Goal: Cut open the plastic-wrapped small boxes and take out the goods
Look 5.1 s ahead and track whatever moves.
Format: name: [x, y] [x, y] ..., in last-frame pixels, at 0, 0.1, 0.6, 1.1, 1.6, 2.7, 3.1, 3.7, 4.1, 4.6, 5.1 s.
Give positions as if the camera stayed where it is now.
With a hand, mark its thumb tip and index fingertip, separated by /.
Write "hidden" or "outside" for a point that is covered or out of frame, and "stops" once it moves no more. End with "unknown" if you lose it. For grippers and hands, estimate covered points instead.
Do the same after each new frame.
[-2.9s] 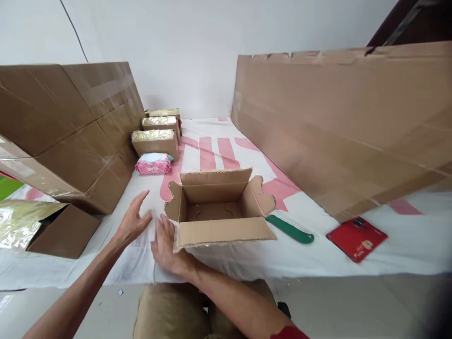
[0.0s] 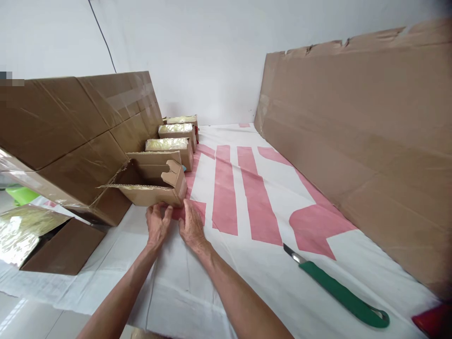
small taped cardboard box: [44, 241] [44, 241] [44, 241] [44, 241] [54, 244] [200, 283] [194, 281] [189, 288] [188, 290] [197, 281] [198, 282]
left hand: [169, 207]/[165, 205] [163, 203]/[156, 201] [156, 213]/[152, 210] outside outside [148, 274]/[147, 251] [155, 274]/[154, 254] [153, 277]/[154, 256] [151, 277]/[153, 256] [155, 276]/[149, 248] [155, 277]/[143, 245]
right hand: [181, 220]/[181, 199] [181, 221]/[181, 200] [183, 217]/[180, 200] [175, 220]/[169, 219] [73, 262]/[87, 225] [223, 248]/[218, 239] [200, 262]/[201, 273] [200, 309]/[198, 323] outside [224, 260]/[217, 250] [227, 253]/[219, 247]

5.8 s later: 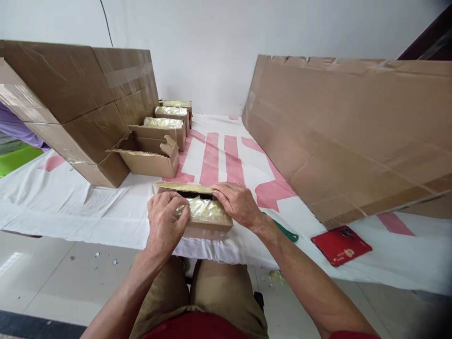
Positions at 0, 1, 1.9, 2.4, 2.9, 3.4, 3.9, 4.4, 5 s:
green utility knife: [284, 231] [284, 231] [284, 231] [284, 231] [284, 231] [266, 219] [236, 206] [237, 205] [267, 217]
left hand: [184, 202]/[187, 204] [172, 231]/[178, 232] [170, 237]/[176, 227] [154, 241]/[157, 211] [164, 206]/[159, 188] [163, 207]/[165, 198] [163, 207]/[165, 193] [163, 207]/[164, 192] [162, 208]/[155, 193]
right hand: [213, 190]/[208, 191] [216, 179]/[216, 189] [215, 176]/[212, 180] [218, 175]/[217, 166] [246, 196]/[239, 195] [263, 220]/[261, 213] [239, 205]/[228, 198] [239, 207]/[234, 213] [263, 216]/[260, 211]

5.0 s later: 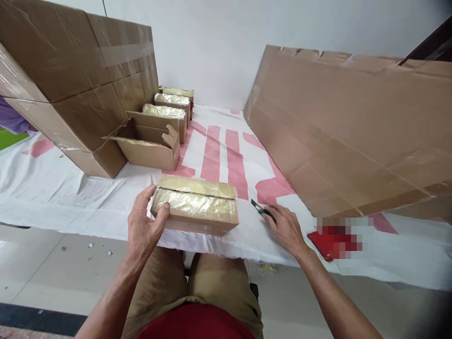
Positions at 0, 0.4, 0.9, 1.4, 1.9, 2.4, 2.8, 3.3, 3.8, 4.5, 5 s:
small taped cardboard box: [196, 204] [197, 204] [197, 197] [194, 195] [193, 200] [193, 197] [193, 196] [193, 200] [194, 200] [195, 198] [201, 197]
green utility knife: [267, 213] [269, 215] [272, 219] [275, 222] stops
left hand: [165, 203]/[157, 186] [164, 208]/[159, 196] [161, 209]/[147, 192] [160, 209]/[148, 193] [142, 230]/[155, 212] [156, 231]/[160, 215] [181, 245]/[186, 235] [175, 241]/[186, 236] [175, 245]/[179, 228] [170, 233]/[180, 232] [180, 201]/[191, 196]
right hand: [264, 212]/[260, 207] [236, 197]/[221, 186] [227, 172]/[227, 161] [200, 227]/[186, 217] [205, 212]/[204, 221] [195, 236]/[190, 236] [192, 235]/[192, 237] [207, 241]/[199, 242] [211, 248]/[207, 234] [209, 252]/[194, 258] [269, 216]/[265, 210]

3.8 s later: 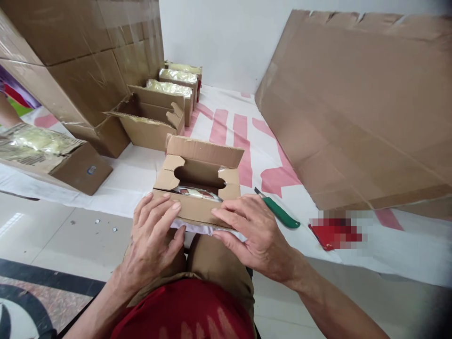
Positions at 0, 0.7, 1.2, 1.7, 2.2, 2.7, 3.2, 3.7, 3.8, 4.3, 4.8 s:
clear tape scrap: hidden hidden hidden hidden [130, 159] [203, 217] [311, 264] hidden hidden hidden hidden
left hand: [179, 223]/[183, 206] [174, 211]/[184, 211] [185, 181]/[196, 177] [191, 182]/[197, 183] [130, 163]/[124, 164] [180, 211]/[178, 203] [229, 251]/[218, 239] [240, 265]/[238, 258] [230, 263]/[234, 258] [173, 186]/[174, 160] [162, 200]/[171, 186]
right hand: [214, 228]/[211, 215] [212, 232]/[197, 236] [276, 204]/[272, 198] [225, 186]/[219, 174] [222, 177]/[215, 179] [210, 238]/[212, 208] [314, 258]/[308, 256] [320, 255]/[322, 245] [335, 254]/[334, 247] [255, 194]/[254, 181] [243, 198]/[230, 196]

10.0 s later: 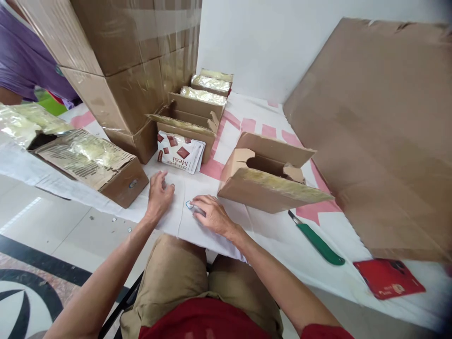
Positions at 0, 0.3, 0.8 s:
left hand: [171, 185]/[167, 173] [176, 196]/[178, 191] unknown
right hand: [193, 211]/[187, 207] [190, 207]/[187, 210] [350, 238]/[333, 232]

